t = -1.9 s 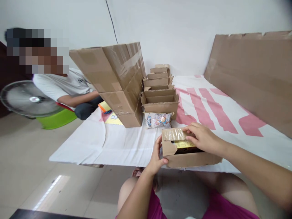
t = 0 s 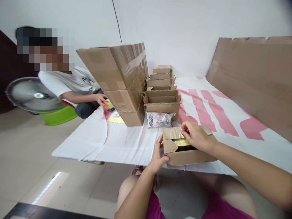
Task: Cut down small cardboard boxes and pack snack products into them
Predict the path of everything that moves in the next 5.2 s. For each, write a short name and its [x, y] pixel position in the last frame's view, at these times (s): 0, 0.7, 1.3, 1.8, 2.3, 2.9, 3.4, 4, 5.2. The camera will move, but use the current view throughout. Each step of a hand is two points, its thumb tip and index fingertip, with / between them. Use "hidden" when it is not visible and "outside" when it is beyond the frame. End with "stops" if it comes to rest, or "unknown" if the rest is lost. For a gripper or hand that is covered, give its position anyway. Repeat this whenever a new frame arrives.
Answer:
right hand: [185, 130]/[183, 131] [191, 137]/[192, 137] [193, 138]/[196, 140] [222, 139]/[223, 138] [231, 147]/[232, 149] [219, 151]/[217, 151] [208, 145]/[202, 145] [196, 142]/[195, 144] [193, 139]/[194, 141]

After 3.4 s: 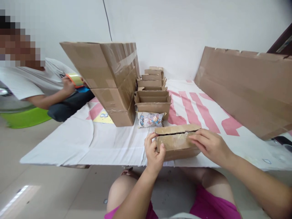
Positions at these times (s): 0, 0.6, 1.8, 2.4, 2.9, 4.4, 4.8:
left hand: [161, 143]/[161, 149] [161, 144]/[161, 148] [163, 144]/[162, 146] [163, 145]/[163, 145] stops
right hand: [194, 140]/[189, 140] [184, 138]/[183, 140] [182, 136]/[182, 138] [182, 138]/[181, 138] [182, 136]/[181, 139] [187, 136]/[186, 135] [219, 133]/[219, 130]

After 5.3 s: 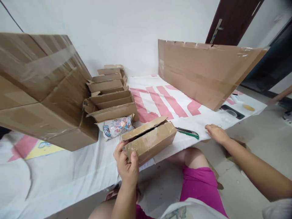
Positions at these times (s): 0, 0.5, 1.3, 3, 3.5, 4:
right hand: [209, 131]/[206, 130] [212, 134]/[206, 129] [213, 130]/[211, 129] [216, 127]/[213, 126] [211, 128]/[209, 130] [213, 128]/[210, 128]

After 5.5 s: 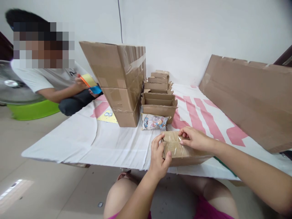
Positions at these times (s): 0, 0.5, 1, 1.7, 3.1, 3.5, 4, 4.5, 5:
right hand: [180, 142]/[180, 137] [183, 143]/[180, 138] [186, 136]/[182, 139] [184, 136]/[183, 139] [182, 138]/[182, 141] [182, 135]/[182, 138] [180, 132]/[179, 134] [183, 136]/[179, 136] [179, 134]/[179, 136]

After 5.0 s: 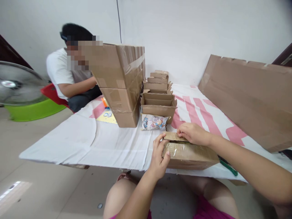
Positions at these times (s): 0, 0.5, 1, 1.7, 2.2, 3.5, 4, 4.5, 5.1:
small brown cardboard box: [189, 152] [190, 153] [193, 159] [195, 157] [196, 157] [196, 162] [196, 165] [177, 147] [162, 132]
yellow snack box: hidden hidden hidden hidden hidden [193, 155] [211, 142] [204, 165] [191, 162]
left hand: [169, 150]/[170, 142] [169, 151]/[171, 142] [171, 155]/[173, 144] [170, 154]/[173, 146] [172, 154]/[173, 145] [176, 169]/[164, 136] [176, 174]/[167, 136] unknown
right hand: [179, 134]/[179, 136] [177, 132]/[178, 134] [175, 131]/[174, 132] [253, 159]/[253, 164] [253, 181]/[250, 180] [198, 163]/[194, 151] [219, 155]/[217, 140] [213, 170]/[212, 156] [207, 175]/[205, 163]

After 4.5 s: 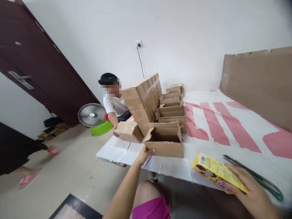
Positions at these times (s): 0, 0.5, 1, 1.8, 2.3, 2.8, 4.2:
small brown cardboard box: [178, 150] [167, 139] stops
yellow snack box: [218, 174] [207, 171] [213, 126] [166, 160] [163, 153] [163, 152] hidden
right hand: [229, 181]/[227, 166] [226, 188]/[225, 175] [224, 133]/[222, 129] [211, 179]/[208, 171] [210, 180]/[207, 175] stops

